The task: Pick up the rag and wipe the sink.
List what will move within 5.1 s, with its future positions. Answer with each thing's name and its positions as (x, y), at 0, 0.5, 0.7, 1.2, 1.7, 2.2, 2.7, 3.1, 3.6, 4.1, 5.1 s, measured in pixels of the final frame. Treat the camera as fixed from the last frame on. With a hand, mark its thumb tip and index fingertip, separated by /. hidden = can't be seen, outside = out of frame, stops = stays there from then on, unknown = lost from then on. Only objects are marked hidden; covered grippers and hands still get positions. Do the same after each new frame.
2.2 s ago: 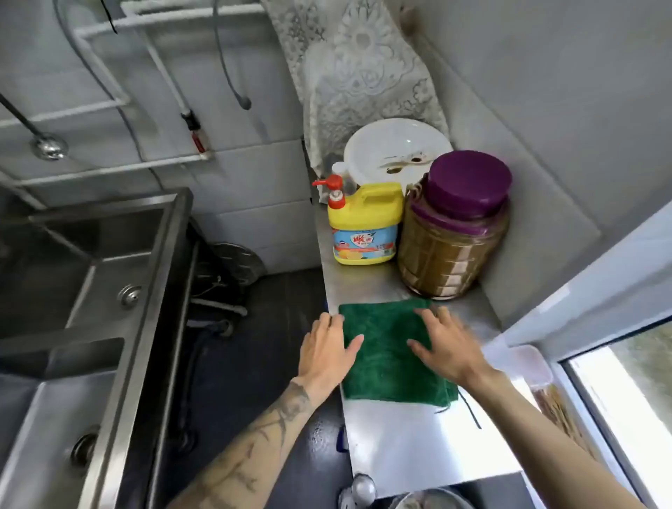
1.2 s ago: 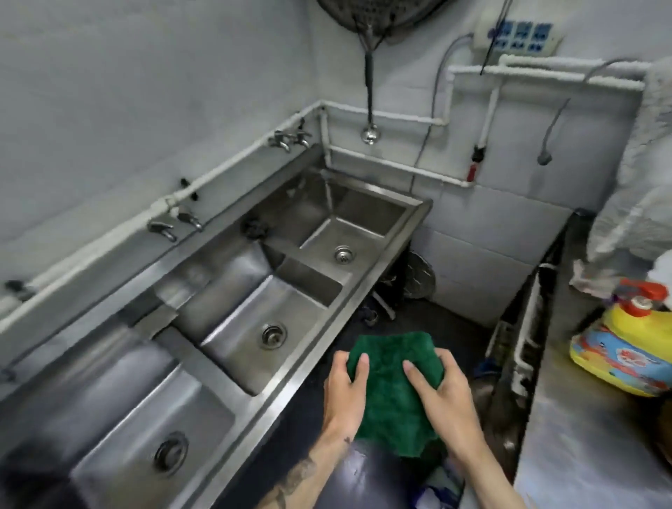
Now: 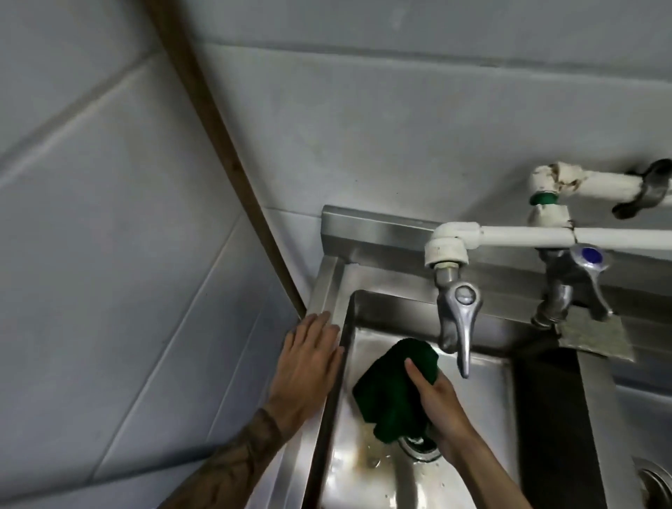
green rag: (396, 390) (379, 381) (384, 375) (389, 369) (385, 372) (374, 424) (377, 474) (390, 480) (382, 476) (440, 498) (474, 451)
left hand: (340, 347)/(336, 332) (343, 346)/(338, 324) (342, 344)/(339, 325) (340, 345)/(338, 326) (337, 373)/(330, 341) (342, 374)/(332, 340) (341, 372)/(331, 338) (343, 374)/(332, 339) (345, 373)/(335, 339) (344, 376)/(335, 341) (333, 369)/(323, 338)
right hand: (408, 361)/(402, 360) (377, 367)/(386, 355) (361, 372)/(367, 357) (359, 371)/(371, 347) (352, 371)/(362, 346) (344, 426)/(352, 395) (358, 508)/(344, 471) outside/(356, 481) outside/(348, 481) outside/(406, 487) (441, 446)/(458, 415)

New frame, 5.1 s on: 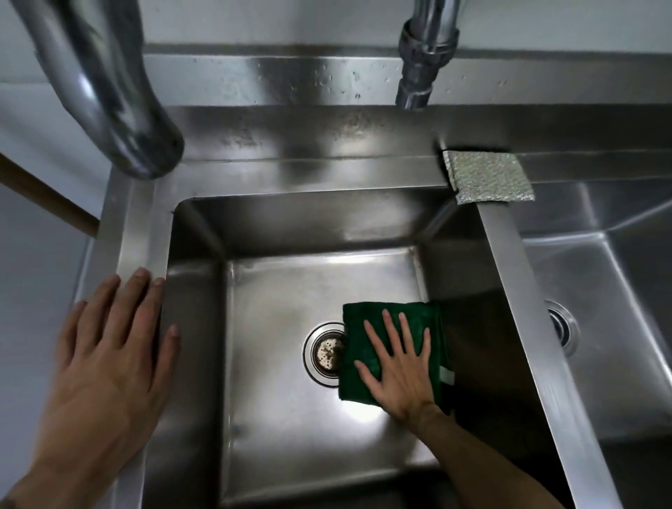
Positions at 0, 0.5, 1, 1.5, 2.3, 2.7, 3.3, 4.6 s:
green rag: (394, 354) (363, 296) (337, 303) (393, 399) (232, 421) (179, 409) (184, 287) (199, 272)
left hand: (158, 327)/(140, 287) (169, 331)/(148, 285) (170, 331)/(151, 284) (171, 333)/(145, 286) (164, 326)/(150, 286) (127, 320)/(124, 287) (131, 316)/(130, 289) (140, 320)/(131, 295)
right hand: (359, 363)/(371, 323) (325, 296)/(342, 264) (308, 313)/(315, 280) (371, 435)/(357, 389) (235, 379)/(233, 368) (166, 403)/(170, 353) (185, 315)/(179, 258) (195, 257)/(194, 227)

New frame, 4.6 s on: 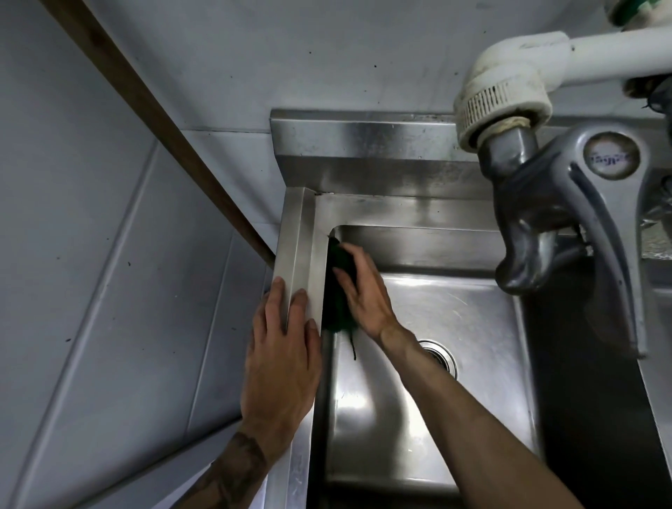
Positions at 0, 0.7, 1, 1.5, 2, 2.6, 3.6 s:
green rag: (339, 285) (338, 266) (336, 380) (333, 504) outside outside outside
left hand: (307, 322)/(295, 299) (309, 321)/(296, 298) (312, 323)/(298, 300) (316, 409)/(302, 365) (316, 501)/(301, 441) (318, 493)/(299, 439) (317, 496)/(294, 444)
right hand: (337, 272)/(338, 247) (336, 263)/(339, 239) (325, 369)/(330, 327) outside/(322, 474) outside outside outside

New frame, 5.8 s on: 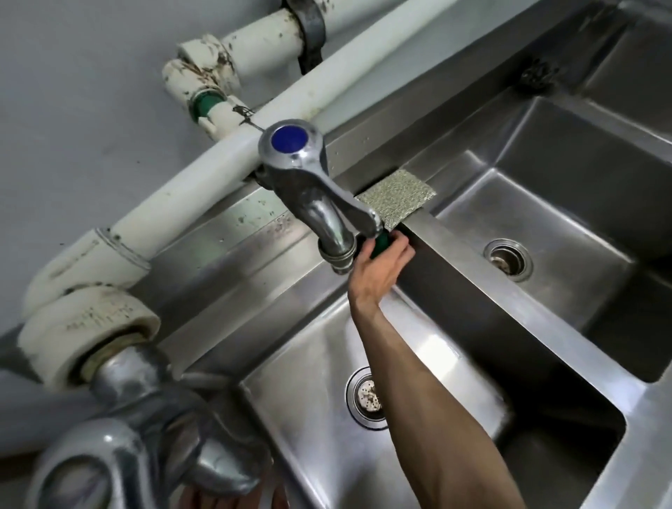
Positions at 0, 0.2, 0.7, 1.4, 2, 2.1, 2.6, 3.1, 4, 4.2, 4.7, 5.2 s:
green rag: (380, 244) (354, 259) (325, 296) (253, 361) outside outside outside (620, 365) (471, 234) (462, 242) (447, 246) (474, 213)
left hand: outside (273, 487)/(271, 459) (269, 486)/(258, 462) (258, 483)/(239, 457) (257, 480)/(240, 457) (256, 480)/(239, 457) (261, 491)/(245, 466) (433, 408)/(421, 397) (471, 233)/(440, 225) (471, 235)/(439, 230) stops
right hand: (369, 239)/(385, 236) (341, 265)/(356, 252) (337, 304)/(338, 284) (267, 359)/(271, 338) (239, 480)/(235, 448) outside/(261, 496) outside (620, 346)/(595, 332) (484, 221)/(465, 213) (464, 236)/(446, 227) (433, 272)/(415, 253) (464, 230)/(453, 209)

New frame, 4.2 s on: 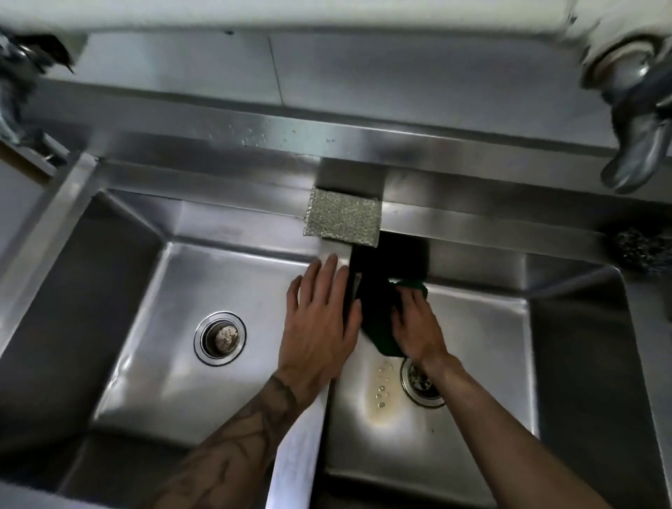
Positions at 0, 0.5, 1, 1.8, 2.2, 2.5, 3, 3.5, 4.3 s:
green rag: (391, 315) (389, 309) (447, 312) (492, 352) (443, 334) (379, 354) (389, 384) (495, 400) (370, 421)
right hand: (395, 312)/(396, 292) (352, 314)/(361, 288) (418, 313)/(437, 292) (482, 364)/(488, 342) (429, 339)/(431, 319) (361, 365)/(361, 339) (379, 402)/(377, 371) (498, 419)/(501, 392) (362, 448)/(355, 411)

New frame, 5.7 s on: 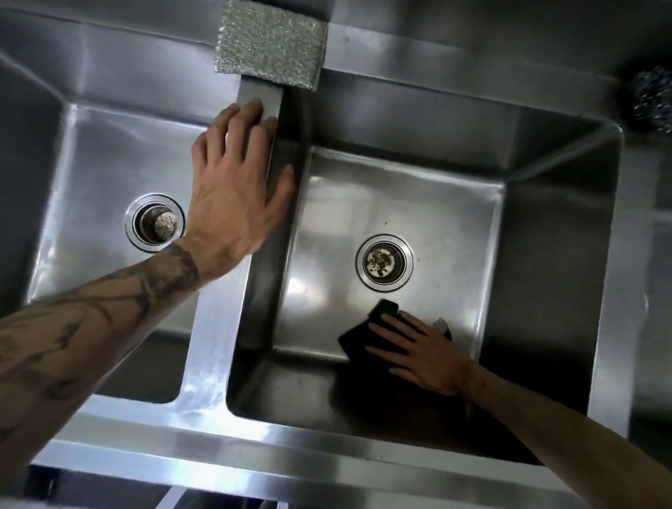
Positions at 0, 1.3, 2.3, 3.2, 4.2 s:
green rag: (386, 341) (356, 364) (313, 393) (299, 382) (274, 254)
left hand: (286, 168)/(266, 122) (282, 243)/(263, 197) (279, 246)/(261, 208) (270, 240)/(263, 207) (261, 160)/(261, 122)
right hand: (391, 363)/(372, 337) (353, 370)/(339, 351) (270, 397)/(257, 379) (289, 365)/(285, 349) (268, 265)/(277, 239)

